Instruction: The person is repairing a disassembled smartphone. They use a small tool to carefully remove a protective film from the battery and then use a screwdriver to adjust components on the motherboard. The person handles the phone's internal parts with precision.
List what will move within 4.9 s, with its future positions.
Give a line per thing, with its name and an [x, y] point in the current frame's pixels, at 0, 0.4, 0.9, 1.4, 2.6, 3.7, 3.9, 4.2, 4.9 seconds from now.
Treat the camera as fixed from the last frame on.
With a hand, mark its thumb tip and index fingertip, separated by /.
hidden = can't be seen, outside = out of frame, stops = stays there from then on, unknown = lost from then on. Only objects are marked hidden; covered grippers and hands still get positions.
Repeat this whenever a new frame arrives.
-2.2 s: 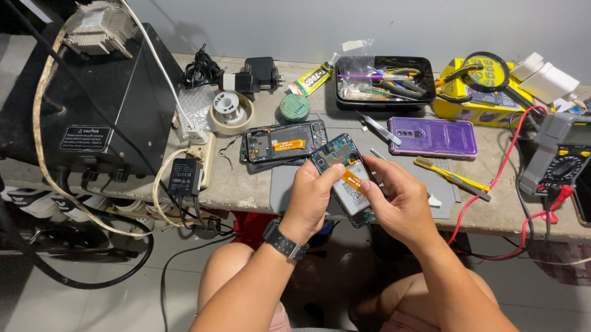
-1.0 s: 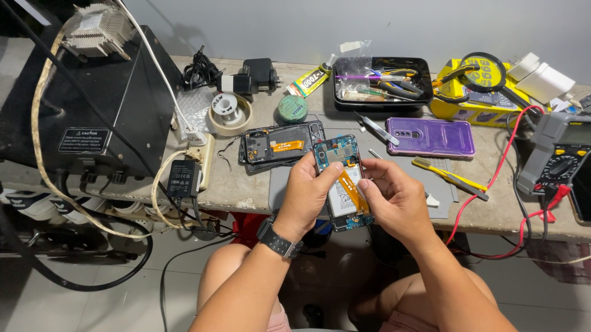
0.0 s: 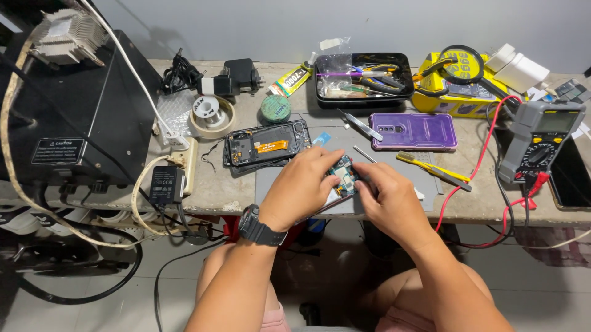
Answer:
opened phone with white battery and orange flex cable: [325, 187] [329, 186] [324, 186] [324, 185] [336, 182] stops
left hand: [337, 178]/[343, 153] [342, 179]/[350, 166] [316, 161]/[338, 152] [316, 172]/[337, 162] [339, 181]/[348, 163] [342, 182]/[349, 165] [342, 182]/[350, 166] [344, 183]/[351, 166] [349, 187]/[355, 163]
right hand: [360, 183]/[353, 166] [364, 187]/[354, 174] [352, 192]/[349, 188] [349, 190]/[351, 188] [358, 168]/[353, 167] [361, 163]/[357, 169] [361, 163]/[359, 167] [364, 161]/[361, 168] [366, 149]/[360, 143]

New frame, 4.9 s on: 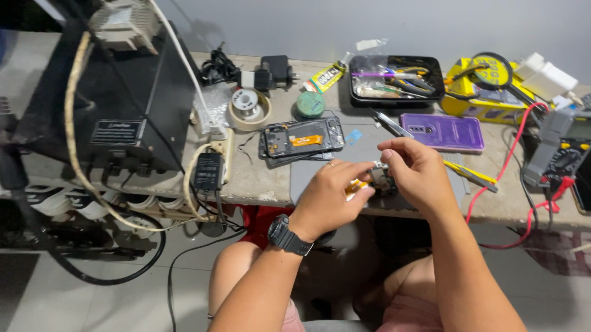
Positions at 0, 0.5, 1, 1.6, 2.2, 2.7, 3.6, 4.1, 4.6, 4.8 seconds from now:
dark phone chassis with orange flex cable: [303, 137] [301, 141] [316, 123] [332, 119] [335, 114] [314, 126] [290, 138] stops
black phone midframe cover: [297, 159] [297, 159] [303, 145] [305, 142] [313, 152] [298, 169] [291, 169] [331, 126] [322, 132] [320, 138]
left hand: [369, 190]/[377, 166] [250, 137]/[256, 130] [260, 140]/[266, 132] [291, 151]/[291, 144] [298, 163]/[293, 166] [296, 184]/[290, 191] [289, 185]/[281, 190] [295, 142]/[278, 123] [301, 142]/[302, 133] [298, 143]/[301, 135]
right hand: [386, 154]/[380, 147] [323, 158]/[323, 154] [340, 133]/[341, 131] [358, 129]/[357, 129] [364, 125]/[361, 124] [337, 134]/[338, 135] [343, 143]/[321, 130] [374, 134]/[369, 118] [357, 153]/[357, 137] [354, 156]/[352, 147]

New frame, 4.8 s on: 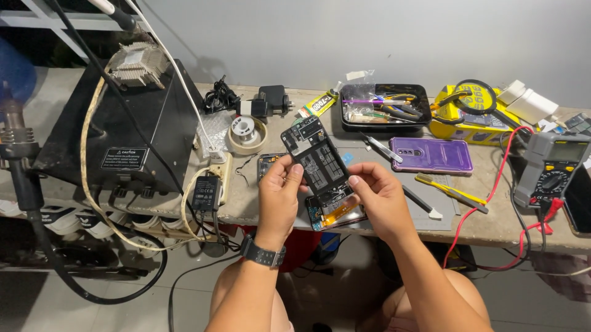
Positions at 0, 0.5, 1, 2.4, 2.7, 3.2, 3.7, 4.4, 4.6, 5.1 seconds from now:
opened phone with white battery and orange flex cable: [340, 212] [340, 212] [340, 212] [340, 212] [340, 212] [340, 212] [340, 212] [351, 189] stops
black phone midframe cover: [318, 162] [316, 167] [316, 169] [308, 174] [288, 168] [291, 170] [287, 167] [283, 168] stops
black-handled screwdriver: [409, 194] [409, 194] [409, 194] [409, 194] [409, 194] [409, 194] [409, 194] [402, 176] [425, 170] [396, 183]
left hand: [298, 166]/[301, 158] [293, 164]/[298, 154] [297, 163]/[298, 150] [325, 194]/[308, 147] [301, 188]/[292, 142] [300, 189]/[295, 151] [294, 190]/[298, 151] [363, 214]/[368, 202] [361, 212]/[364, 204] [365, 209]/[368, 199]
right hand: [352, 178]/[350, 170] [341, 189]/[338, 176] [338, 193]/[334, 181] [395, 194]/[384, 190] [388, 195]/[378, 191] [396, 193]/[388, 187] [393, 206]/[384, 200] [400, 189]/[395, 177] [414, 180]/[411, 167] [395, 194]/[402, 193]

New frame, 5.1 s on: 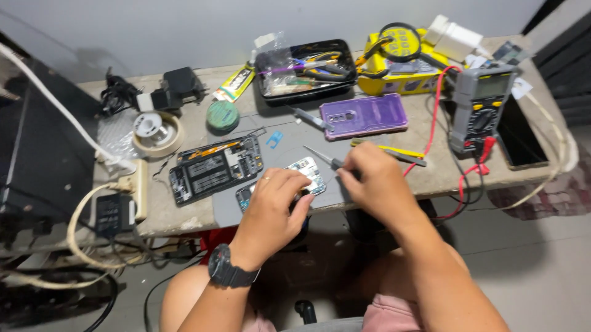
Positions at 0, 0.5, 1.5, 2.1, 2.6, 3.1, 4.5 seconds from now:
dark gray tweezers: [404, 158] [404, 158] hidden [393, 149] [329, 191] [324, 193] [320, 193]
left hand: [310, 196]/[311, 185] [312, 192]/[314, 185] [312, 186]/[312, 183] [297, 184]/[298, 179] [298, 200]/[302, 173] [301, 196]/[306, 173] [302, 194]/[306, 180]
right hand: [341, 172]/[348, 169] [341, 139]/[342, 135] [389, 152]/[394, 147] [388, 150]/[391, 145] [336, 196]/[326, 184] [326, 196]/[323, 193] [322, 198]/[323, 194]

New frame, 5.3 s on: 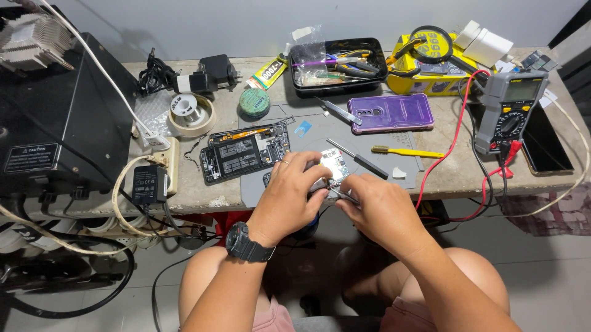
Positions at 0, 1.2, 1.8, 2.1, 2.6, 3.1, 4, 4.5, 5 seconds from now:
black-handled screwdriver: [357, 159] [365, 154] [377, 146] [367, 153] [359, 159] [355, 165] stops
dark gray tweezers: [346, 196] hidden hidden [415, 179] stops
left hand: [324, 193]/[328, 178] [318, 186]/[320, 156] [321, 190]/[321, 159] [322, 193]/[323, 161] stops
right hand: [346, 203]/[344, 192] [378, 168]/[368, 150] [367, 154]/[365, 143] [356, 161]/[394, 115] [351, 169]/[372, 126] [352, 171]/[365, 133] [350, 172]/[358, 145] [351, 169]/[347, 151] [354, 170]/[344, 143]

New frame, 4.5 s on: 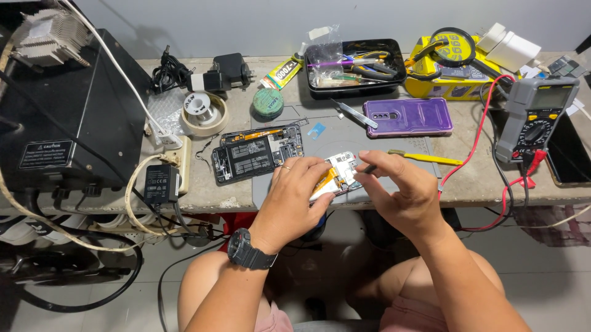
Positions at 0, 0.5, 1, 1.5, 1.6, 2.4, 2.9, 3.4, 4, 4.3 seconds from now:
opened phone with white battery and orange flex cable: [323, 179] [322, 178] [321, 178] [316, 173] [315, 173] [314, 172] [312, 172] [312, 175] [311, 170] [311, 170]
black phone midframe cover: [256, 156] [256, 156] [256, 156] [256, 156] [256, 156] [256, 156] [256, 156] [256, 156] [236, 156] [242, 155]
black-handled screwdriver: [364, 172] [361, 169] [360, 166] [354, 160] [353, 159] [356, 166] [368, 157] [372, 144] [361, 148] [359, 143]
left hand: [330, 196]/[330, 168] [329, 195]/[329, 167] [328, 197]/[328, 163] [324, 192]/[325, 159] [324, 192]/[325, 159] [332, 189]/[331, 163] [336, 188]/[335, 169] [310, 170]/[309, 173] [278, 152]/[280, 153] [304, 139]/[304, 138]
right hand: [360, 173]/[357, 154] [364, 173]/[354, 146] [356, 170]/[358, 144] [342, 167]/[342, 155] [342, 167]/[343, 155] [345, 172]/[344, 161] [355, 167]/[361, 146] [365, 156]/[366, 137] [365, 158]/[365, 143] [355, 163]/[352, 154]

